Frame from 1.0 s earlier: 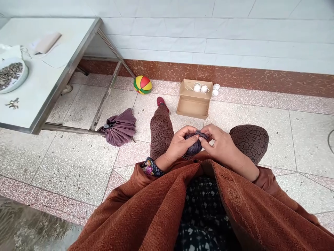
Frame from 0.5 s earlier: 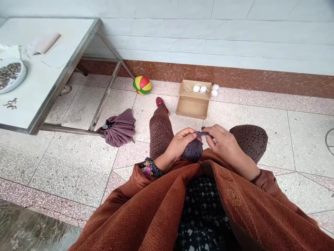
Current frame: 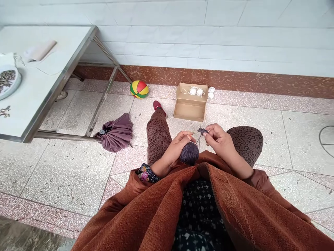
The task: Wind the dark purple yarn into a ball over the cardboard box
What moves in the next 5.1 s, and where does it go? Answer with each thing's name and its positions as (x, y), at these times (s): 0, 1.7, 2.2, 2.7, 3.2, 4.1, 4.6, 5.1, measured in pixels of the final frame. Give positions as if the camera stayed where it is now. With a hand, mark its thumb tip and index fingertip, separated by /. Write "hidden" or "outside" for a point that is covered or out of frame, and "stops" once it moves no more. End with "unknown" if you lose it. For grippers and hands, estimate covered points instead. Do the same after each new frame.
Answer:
dark purple yarn ball: (189, 153) (177, 106) stops
small oblong dark purple yarn bundle: (203, 131) (206, 108) (202, 116) (203, 120) (198, 119) (198, 120) (191, 121) (200, 131)
left hand: (193, 136)/(193, 136) (205, 108)/(201, 108) (203, 116)/(199, 116) (202, 124)/(206, 116) (189, 121)/(195, 115) (199, 120)/(202, 123) (194, 121)/(197, 122) (200, 134)/(199, 136)
right hand: (203, 134)/(205, 134) (206, 108)/(204, 107) (205, 114)/(204, 113) (204, 119)/(203, 119) (204, 120)/(205, 118) (200, 123)/(200, 124) (197, 124)/(192, 120) (198, 123)/(196, 125)

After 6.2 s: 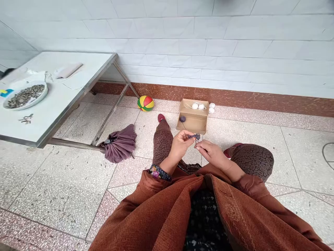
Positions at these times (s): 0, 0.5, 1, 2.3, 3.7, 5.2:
small oblong dark purple yarn bundle: (195, 137) (198, 138) (200, 139) (198, 141) (205, 148) (196, 141)
left hand: (198, 139)/(193, 136) (200, 141)/(195, 137) (199, 141)/(194, 137) (198, 142)/(193, 139) (203, 147)/(198, 141) (193, 141)/(192, 135)
right hand: (197, 147)/(195, 150) (198, 144)/(196, 148) (198, 142)/(196, 146) (196, 150)/(195, 153) (202, 138)/(200, 140) (199, 152)/(196, 154)

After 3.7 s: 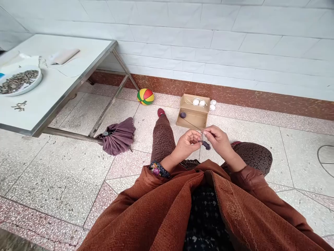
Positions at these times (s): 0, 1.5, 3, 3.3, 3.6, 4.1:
small oblong dark purple yarn bundle: (206, 145) (197, 137) (203, 140) (207, 140) (204, 140) (203, 142)
left hand: (204, 144)/(199, 137) (194, 137)/(193, 131) (202, 140)/(200, 137) (205, 141)/(203, 138) (204, 143)/(201, 139) (204, 145)/(202, 142)
right hand: (203, 134)/(201, 137) (199, 149)/(196, 150) (208, 136)/(204, 143) (201, 140)/(203, 143) (201, 145)/(202, 142) (208, 136)/(210, 140)

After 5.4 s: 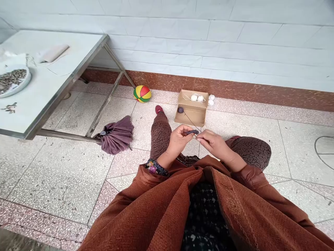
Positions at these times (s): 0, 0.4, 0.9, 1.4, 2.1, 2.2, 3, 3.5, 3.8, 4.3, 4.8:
small oblong dark purple yarn bundle: (194, 132) (196, 132) (201, 135) (197, 136) (204, 140) (209, 141) (200, 105) (208, 95) (210, 88) (204, 71) (203, 78)
left hand: (196, 135)/(192, 132) (197, 134)/(193, 130) (199, 137)/(196, 133) (200, 138)/(196, 136) (204, 142)/(199, 139) (207, 141)/(201, 137) (200, 105)/(196, 105) (207, 95)/(201, 96) (209, 89)/(204, 88) (203, 71)/(199, 72) (200, 76)/(197, 79)
right hand: (198, 138)/(196, 140) (196, 139)/(193, 142) (196, 131)/(196, 135) (197, 137)/(196, 139) (203, 137)/(200, 138) (205, 127)/(202, 129) (198, 114)/(196, 118) (204, 103)/(201, 107) (214, 78)/(210, 83) (205, 80)/(202, 85) (200, 86)/(198, 90)

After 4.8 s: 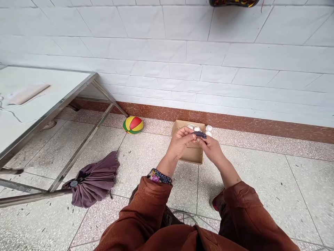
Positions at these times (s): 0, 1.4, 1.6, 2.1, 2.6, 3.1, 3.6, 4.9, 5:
small oblong dark purple yarn bundle: (200, 135) (199, 135) (199, 138) (197, 136) (203, 141) (204, 143) (201, 139) (197, 143) (200, 147)
left hand: (196, 134)/(192, 134) (197, 137)/(193, 136) (198, 140)/(194, 139) (196, 137)/(191, 136) (199, 140)/(195, 139) (200, 142)/(195, 140) (199, 140)/(194, 139) (201, 146)/(198, 142) (203, 149)/(199, 145)
right hand: (197, 139)/(195, 142) (193, 149)/(193, 153) (201, 144)/(199, 146) (193, 149)/(191, 152) (202, 139)/(201, 142) (209, 135)/(207, 138) (207, 137)/(202, 139) (203, 145)/(200, 146) (204, 143)/(201, 145)

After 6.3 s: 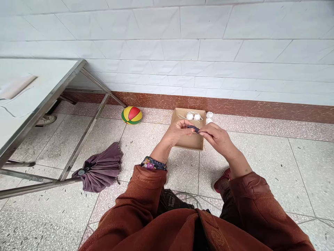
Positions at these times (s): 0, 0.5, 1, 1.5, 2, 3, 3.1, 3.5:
small oblong dark purple yarn bundle: (193, 128) (194, 125) (194, 125) (196, 126) (200, 129) (199, 130) (202, 133) (194, 128)
left hand: (196, 130)/(193, 128) (196, 128)/(192, 125) (196, 126)/(191, 125) (197, 127)/(193, 125) (201, 132)/(196, 128) (201, 132)/(195, 129) (202, 134)/(198, 131) (199, 131)/(194, 128)
right hand: (200, 134)/(197, 134) (197, 134)/(194, 136) (196, 133)/(194, 135) (196, 134)/(193, 136) (202, 129)/(199, 132) (203, 128)/(200, 131) (205, 126)/(203, 129) (199, 131)/(196, 133)

